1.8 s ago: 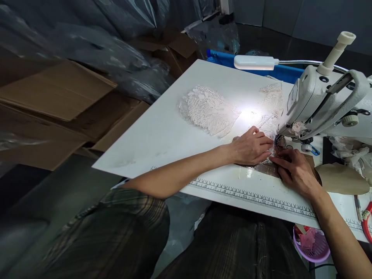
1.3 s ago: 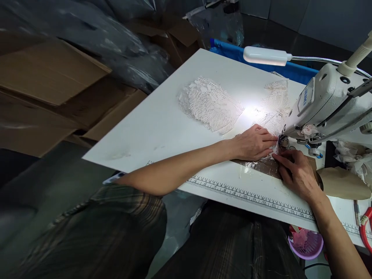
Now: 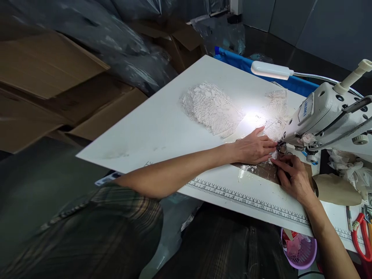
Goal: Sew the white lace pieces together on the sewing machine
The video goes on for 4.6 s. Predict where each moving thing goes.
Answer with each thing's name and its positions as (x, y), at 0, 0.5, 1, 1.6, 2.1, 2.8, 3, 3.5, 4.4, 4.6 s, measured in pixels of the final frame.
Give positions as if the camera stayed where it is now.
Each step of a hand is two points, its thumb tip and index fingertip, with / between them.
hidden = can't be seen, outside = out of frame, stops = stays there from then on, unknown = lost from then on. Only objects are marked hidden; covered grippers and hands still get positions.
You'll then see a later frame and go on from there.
white lace piece: (271, 137) (272, 138) (272, 135) (272, 135) (273, 132) (272, 133) (272, 133) (272, 133) (273, 129) (273, 129)
left hand: (271, 155)/(275, 153) (271, 159)/(273, 155) (272, 155)/(275, 151) (271, 156)/(275, 148) (277, 145)/(275, 147) (273, 152)/(270, 154) (273, 151)/(271, 155) (273, 153)/(271, 156) (268, 158)/(270, 157) (269, 159)/(272, 154)
right hand: (280, 167)/(269, 161) (280, 167)/(270, 160) (280, 165)/(271, 156) (288, 162)/(282, 149) (284, 164)/(278, 158) (291, 162)/(283, 156) (291, 161)/(284, 156) (285, 164)/(275, 156) (281, 163)/(274, 152) (279, 163)/(274, 152)

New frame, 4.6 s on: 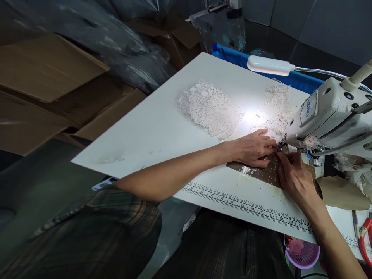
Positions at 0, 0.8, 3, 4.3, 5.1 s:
white lace piece: (274, 129) (275, 126) (276, 116) stops
left hand: (270, 161)/(273, 155) (272, 159)/(278, 149) (267, 156)/(261, 153) (271, 133)/(270, 132) (270, 168)/(274, 165)
right hand: (280, 164)/(276, 153) (290, 173)/(286, 166) (294, 198)/(288, 182) (281, 156)/(278, 163) (273, 170)/(268, 167)

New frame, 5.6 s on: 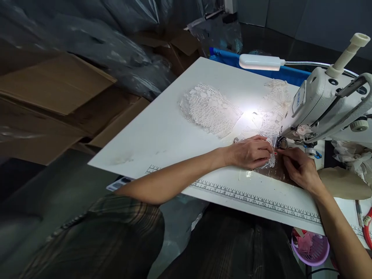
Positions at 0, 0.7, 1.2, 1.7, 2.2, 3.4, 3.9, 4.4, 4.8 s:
white lace piece: (260, 153) (260, 153) (261, 153) (262, 153) (261, 152) (261, 151) (263, 149) (264, 147) (264, 146)
left hand: (268, 158)/(268, 161) (271, 159)/(270, 162) (272, 158)/(271, 161) (270, 159)/(268, 162) (269, 159)/(271, 162) (269, 160)/(272, 162) (269, 162)/(271, 161) (270, 160)/(271, 155) (270, 160)/(269, 152)
right hand: (286, 156)/(278, 152) (284, 157)/(275, 150) (282, 160)/(272, 153) (283, 159)/(276, 149) (288, 158)/(280, 151) (281, 167)/(269, 160) (287, 162)/(276, 154) (280, 166)/(269, 159) (280, 166)/(270, 159)

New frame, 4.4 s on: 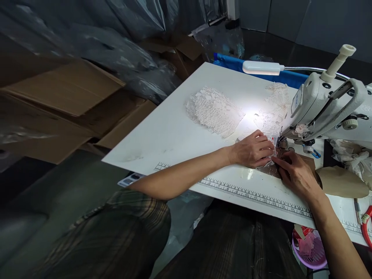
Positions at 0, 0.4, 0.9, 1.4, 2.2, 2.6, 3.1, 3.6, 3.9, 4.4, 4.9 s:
white lace piece: (264, 146) (264, 146) (265, 145) (266, 143) (267, 141) (269, 137) stops
left hand: (271, 158)/(271, 155) (270, 159)/(270, 151) (271, 161)/(272, 151) (272, 156)/(271, 150) (271, 151)/(276, 149) (270, 153)/(275, 150) (271, 151)/(275, 148) (271, 150)/(274, 149) (271, 151)/(275, 147) (273, 147)/(276, 140) (271, 138)/(271, 139)
right hand: (280, 165)/(270, 158) (280, 165)/(271, 158) (281, 164)/(271, 158) (280, 165)/(270, 157) (279, 163)/(270, 155) (279, 162)/(270, 155) (280, 161)/(271, 155) (281, 161)/(271, 155) (279, 161)/(271, 154) (280, 157)/(273, 148) (297, 153)/(292, 150)

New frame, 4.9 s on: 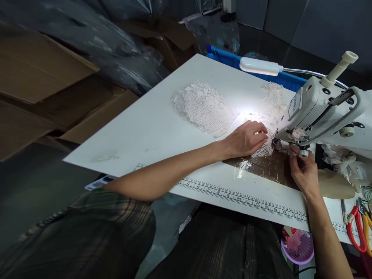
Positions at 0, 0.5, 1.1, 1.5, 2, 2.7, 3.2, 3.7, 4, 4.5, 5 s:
white lace piece: (263, 136) (265, 131) (265, 130) (266, 131) (265, 130) (265, 126) (267, 125) (267, 125) (267, 121) (265, 121) (264, 121)
left hand: (267, 140)/(266, 141) (267, 147)/(268, 149) (270, 146)/(264, 150) (266, 151)/(266, 153) (267, 151)/(264, 154) (264, 155)/(264, 156) (265, 154)/(266, 150) (265, 151)/(269, 146) (267, 144)/(270, 136) (263, 129)/(267, 123) (219, 124)/(213, 122)
right hand: (291, 155)/(286, 153) (286, 157)/(280, 154) (279, 158)/(270, 151) (282, 158)/(274, 148) (282, 158)/(275, 149) (276, 160)/(269, 151) (278, 159)/(273, 150) (291, 152)/(286, 154) (286, 171)/(283, 162) unknown

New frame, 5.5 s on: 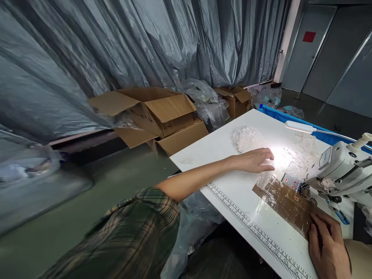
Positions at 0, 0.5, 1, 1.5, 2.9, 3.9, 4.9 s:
white lace piece: (266, 170) (268, 173) (285, 229) (277, 195) (278, 199) (282, 194) (282, 194)
left hand: (273, 169)/(272, 164) (278, 169)/(276, 169) (308, 231)/(312, 231) (280, 182)/(284, 177) (297, 189)/(294, 192) (286, 205)/(282, 206) (290, 202)/(289, 204)
right hand: (311, 226)/(309, 213) (310, 228)/(310, 215) (293, 245)/(286, 223) (303, 202)/(303, 197) (287, 205)/(292, 206) (302, 207)/(293, 192) (302, 222)/(289, 210)

